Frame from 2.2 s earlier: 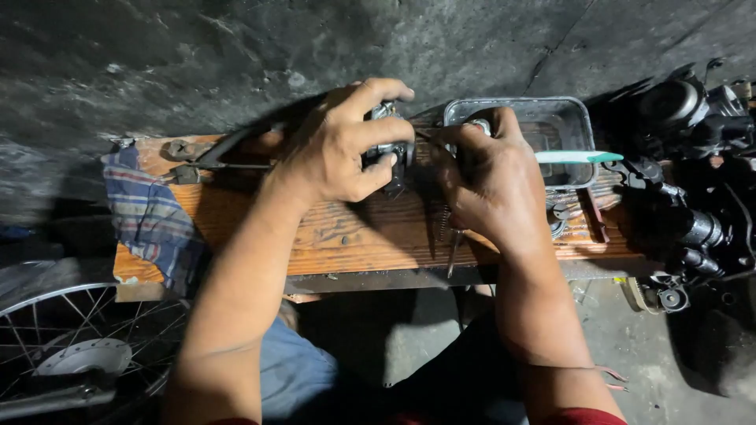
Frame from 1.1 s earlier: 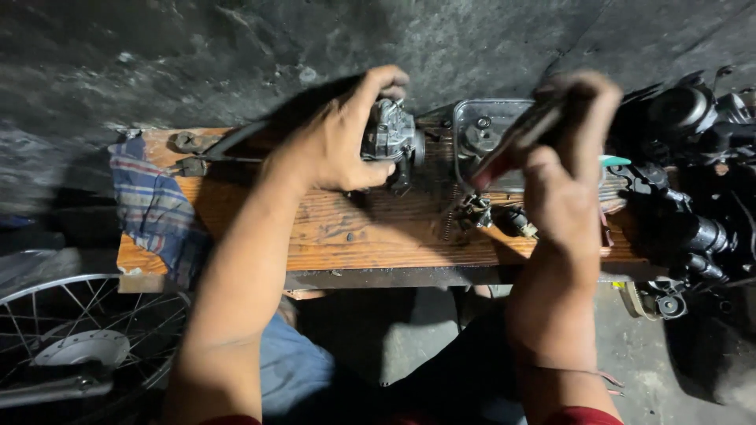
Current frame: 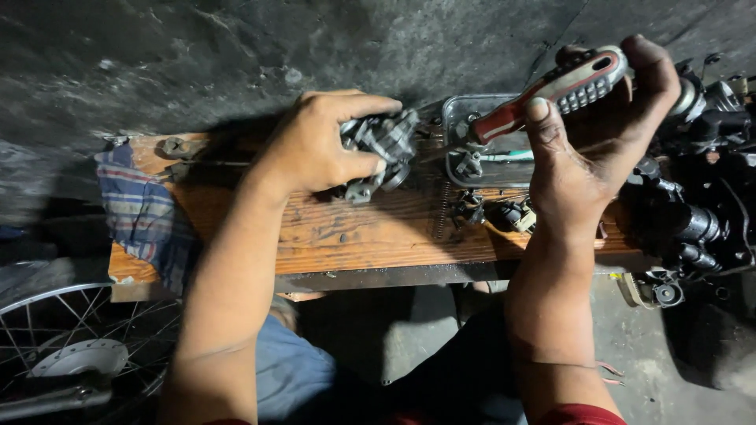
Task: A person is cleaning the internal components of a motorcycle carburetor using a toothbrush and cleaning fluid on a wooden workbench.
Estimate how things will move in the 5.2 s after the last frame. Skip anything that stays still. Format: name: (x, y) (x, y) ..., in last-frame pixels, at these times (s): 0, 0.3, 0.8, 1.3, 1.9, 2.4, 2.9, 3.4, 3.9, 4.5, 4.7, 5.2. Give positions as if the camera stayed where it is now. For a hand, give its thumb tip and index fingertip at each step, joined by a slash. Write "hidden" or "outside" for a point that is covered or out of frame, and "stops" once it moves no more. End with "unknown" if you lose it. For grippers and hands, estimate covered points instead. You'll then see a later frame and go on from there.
red and white handled screwdriver: (522, 111) (513, 109) (502, 116) (503, 114) (501, 115) (507, 117) (507, 117) (509, 116) (507, 117) (503, 121) stops
left hand: (369, 163)/(395, 105) (376, 155)/(407, 114) (375, 147)/(405, 115) (372, 145)/(401, 112) (371, 143)/(399, 111) (372, 145)/(399, 112) (376, 142)/(399, 112) (375, 142)/(399, 111) (372, 144)/(399, 113) stops
right hand: (533, 101)/(630, 46) (531, 97)/(611, 45) (525, 100)/(583, 55) (532, 98)/(590, 54) (529, 101)/(588, 51) (536, 113)/(600, 46) (534, 113)/(603, 46) (536, 111)/(601, 45) (532, 111)/(598, 46) (536, 93)/(581, 54) (548, 124)/(589, 51) (555, 100)/(580, 51)

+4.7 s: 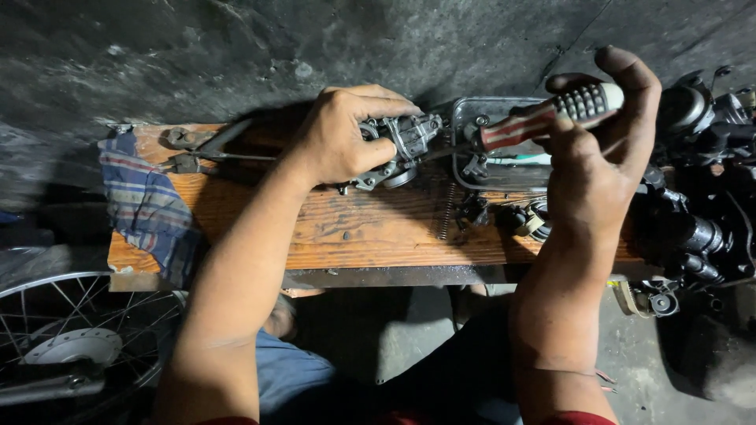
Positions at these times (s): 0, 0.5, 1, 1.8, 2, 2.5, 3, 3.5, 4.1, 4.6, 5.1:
right hand: (565, 127)/(613, 56) (577, 103)/(603, 55) (583, 101)/(611, 46) (582, 119)/(621, 44) (577, 98)/(614, 48) (579, 100)/(614, 47) (574, 102)/(608, 46) (582, 93)/(606, 53) (593, 94)/(609, 46) (578, 99)/(611, 44) (591, 98)/(624, 44)

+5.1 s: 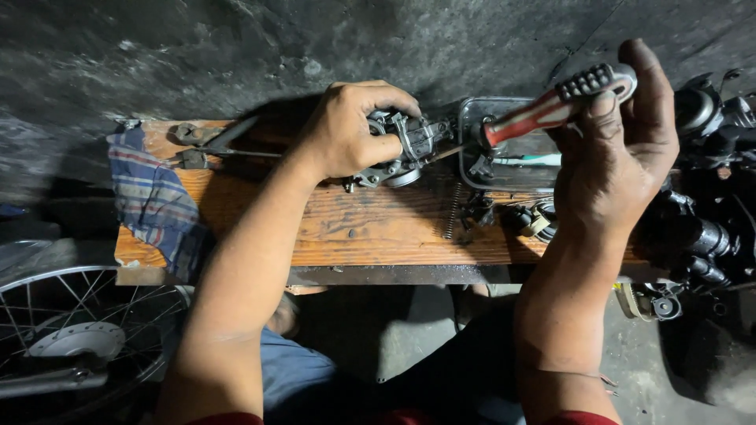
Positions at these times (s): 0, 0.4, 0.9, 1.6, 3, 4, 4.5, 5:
red and white handled screwdriver: (530, 118) (527, 116) (524, 120) (523, 120) (524, 126) (526, 130) (529, 136) (522, 136)
right hand: (602, 100)/(636, 47) (593, 92)/(621, 50) (591, 97)/(620, 55) (589, 107)/(627, 50) (584, 99)/(617, 45) (584, 123)/(621, 43) (584, 136)/(616, 67) (586, 118)/(599, 84)

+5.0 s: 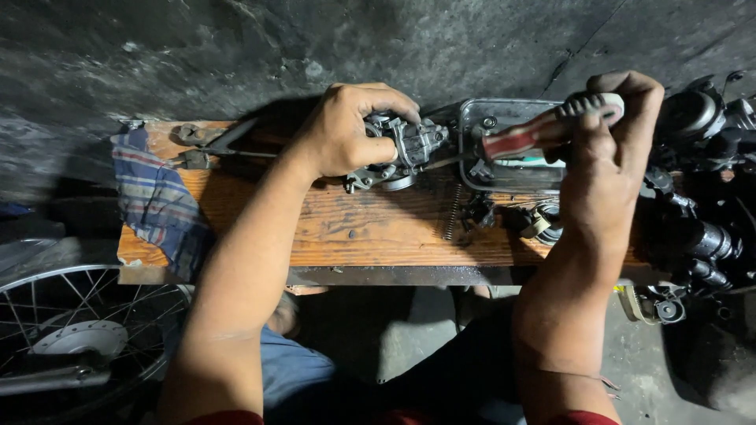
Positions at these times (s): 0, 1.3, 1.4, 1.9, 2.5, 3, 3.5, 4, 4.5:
red and white handled screwdriver: (524, 137) (536, 197) (510, 207) hidden hidden hidden hidden hidden hidden
metal carburetor float bowl cover: (425, 141) (423, 136) (423, 133) (425, 132) (425, 132) (426, 132) (427, 137) (427, 138) (432, 155)
left hand: (384, 148)/(414, 123) (384, 139)/(411, 114) (384, 137)/(411, 110) (389, 141)/(413, 112) (383, 146)/(414, 113) (401, 140)/(413, 116) (399, 142)/(412, 117) (404, 141)/(414, 115) (407, 157)/(419, 137)
right hand: (588, 119)/(602, 84) (546, 135)/(539, 119) (486, 165)/(478, 136) (429, 172)/(418, 150) (435, 170)/(427, 152) (425, 177)/(422, 153) (460, 176)/(456, 157) (474, 202)/(473, 194) (472, 196)/(478, 168)

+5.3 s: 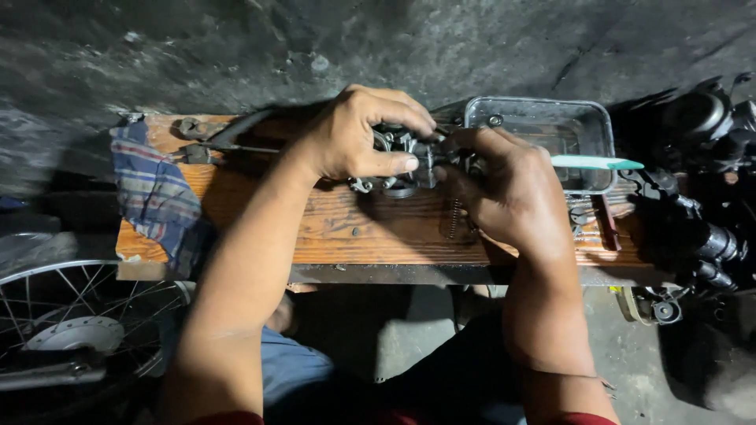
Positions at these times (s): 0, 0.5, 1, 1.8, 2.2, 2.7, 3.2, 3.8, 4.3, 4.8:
metal carburetor body: (390, 158) (392, 156) (395, 157) (398, 158) (394, 156) (398, 152) (400, 152) (404, 139) stops
red and white handled screwdriver: hidden (574, 249) hidden hidden (616, 247) (618, 223) (562, 199) (549, 191) (537, 190) (534, 182)
metal carburetor float bowl cover: (441, 158) (583, 148) (602, 127) (567, 139) (553, 144) stops
left hand: (408, 166)/(428, 138) (410, 166)/(430, 124) (415, 161)/(433, 129) (418, 159)/(433, 128) (383, 144)/(419, 120) (391, 144)/(424, 119) (420, 170)/(426, 123) (405, 157)/(428, 113) (402, 174)/(428, 114) (385, 163)/(426, 123)
right hand: (444, 179)/(453, 151) (575, 161)/(604, 129) (624, 130)/(646, 117) (601, 131)/(626, 117) (661, 122)/(682, 111) outside/(685, 183) (658, 193)/(653, 183) (654, 178)/(636, 162) (627, 163)/(615, 161) (591, 173)/(616, 133)

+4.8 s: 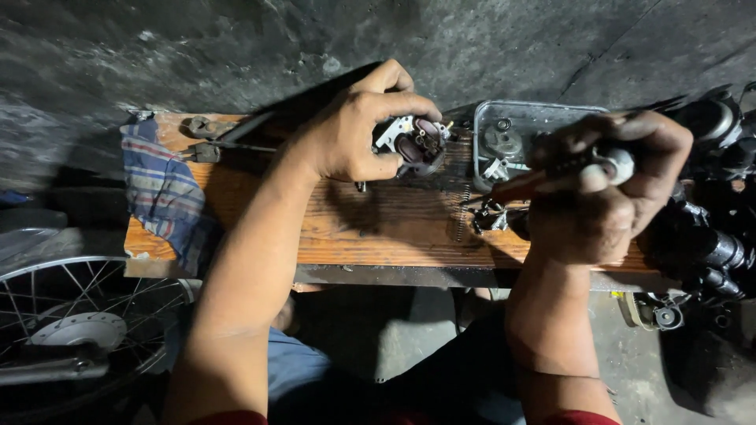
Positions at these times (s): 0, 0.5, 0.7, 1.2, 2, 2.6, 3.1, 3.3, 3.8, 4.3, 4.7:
metal carburetor body: (409, 142) (410, 141) (411, 142) (417, 138) (414, 126) (420, 129) stops
red and white handled screwdriver: (543, 183) (474, 223) (441, 173) (439, 183) (460, 155) stops
left hand: (391, 161)/(433, 122) (386, 156)/(432, 118) (393, 153)/(431, 117) (414, 172)/(431, 114) (430, 150)/(435, 96) (497, 232)/(496, 222) (490, 217)/(488, 218) (498, 206)/(490, 219) (501, 212)/(490, 219) (500, 206)/(500, 218) (484, 166)/(475, 166)
right hand: (603, 175)/(629, 135) (443, 239)/(448, 219) (412, 246)/(423, 251) (410, 259)/(404, 245) (481, 262)/(503, 233) (561, 228)/(571, 197) (553, 228)/(557, 196) (547, 227)/(552, 195) (544, 222)/(562, 179) (544, 223)/(568, 177) (546, 223)/(559, 184)

